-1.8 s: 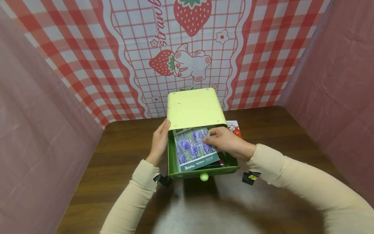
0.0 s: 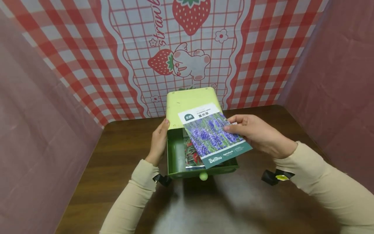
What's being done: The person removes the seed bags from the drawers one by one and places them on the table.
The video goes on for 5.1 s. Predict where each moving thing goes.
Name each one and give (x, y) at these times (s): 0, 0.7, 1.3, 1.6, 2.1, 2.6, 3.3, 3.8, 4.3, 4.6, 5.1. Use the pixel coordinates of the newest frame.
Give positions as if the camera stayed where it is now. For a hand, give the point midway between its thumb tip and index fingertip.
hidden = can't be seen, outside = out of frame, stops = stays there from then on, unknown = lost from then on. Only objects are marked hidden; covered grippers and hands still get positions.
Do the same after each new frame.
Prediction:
lavender seed bag: (214, 135) (247, 99) (255, 105) (254, 112) (252, 125) (249, 131) (247, 132) stops
right hand: (226, 127) (259, 98) (267, 104) (268, 110) (266, 122) (262, 127) (259, 133) (259, 135) (260, 134) (260, 134) (257, 123)

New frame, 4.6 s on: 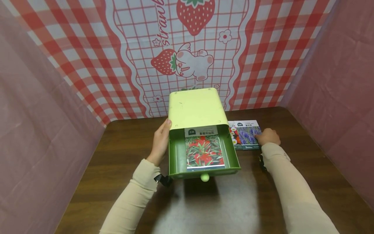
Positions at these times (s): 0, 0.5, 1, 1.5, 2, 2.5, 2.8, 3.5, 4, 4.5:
red balsam flower seed bag: (204, 150) (204, 150) (204, 150) (204, 150) (204, 150) (201, 150) (200, 150) (196, 150) (197, 150) (193, 151)
right hand: (262, 135) (260, 124) (253, 101) (227, 112) (208, 141) (205, 147) (203, 150) (202, 144) (207, 139) (204, 138)

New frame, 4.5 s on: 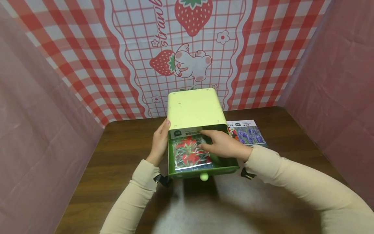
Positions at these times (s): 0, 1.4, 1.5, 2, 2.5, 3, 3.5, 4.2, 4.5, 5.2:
red balsam flower seed bag: (192, 151) (190, 151) (190, 151) (192, 150) (195, 148) (199, 146) (201, 155) (213, 149) (226, 126) (254, 106)
right hand: (203, 138) (204, 142) (204, 146) (207, 143) (209, 141) (209, 138) (211, 146) (224, 139) (238, 120) (266, 103)

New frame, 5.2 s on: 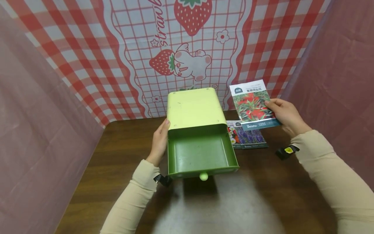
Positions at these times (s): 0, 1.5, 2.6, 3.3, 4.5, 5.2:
red balsam flower seed bag: (254, 105) (268, 129) (267, 132) (266, 133) (265, 133) hidden
right hand: (266, 102) (283, 124) (281, 131) (279, 134) (261, 122) (246, 120)

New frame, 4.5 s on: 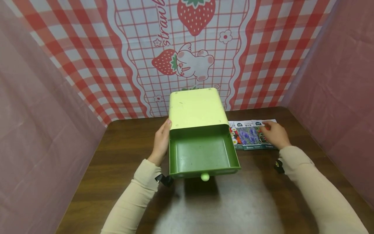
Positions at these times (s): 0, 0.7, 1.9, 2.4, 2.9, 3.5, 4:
right hand: (263, 123) (249, 121) (208, 177) (202, 189) (203, 188) (205, 177) (204, 175)

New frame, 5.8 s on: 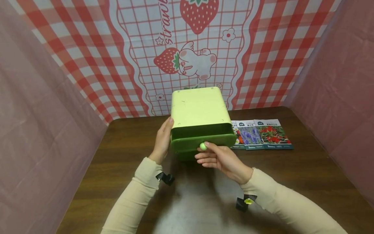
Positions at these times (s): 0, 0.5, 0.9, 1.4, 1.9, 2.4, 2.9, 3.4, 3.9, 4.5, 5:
green drawer with round knob: (203, 139) (202, 135) (201, 132) stops
green drawer with round knob: (187, 155) (187, 155) (187, 155) (187, 155) (187, 155) (187, 155) (187, 155) (200, 143) (201, 144) (203, 148) (203, 150)
right hand: (204, 146) (203, 138) (202, 134) (202, 134) (205, 137) (208, 143) (205, 148) (202, 146) (202, 147) (203, 151) (203, 155)

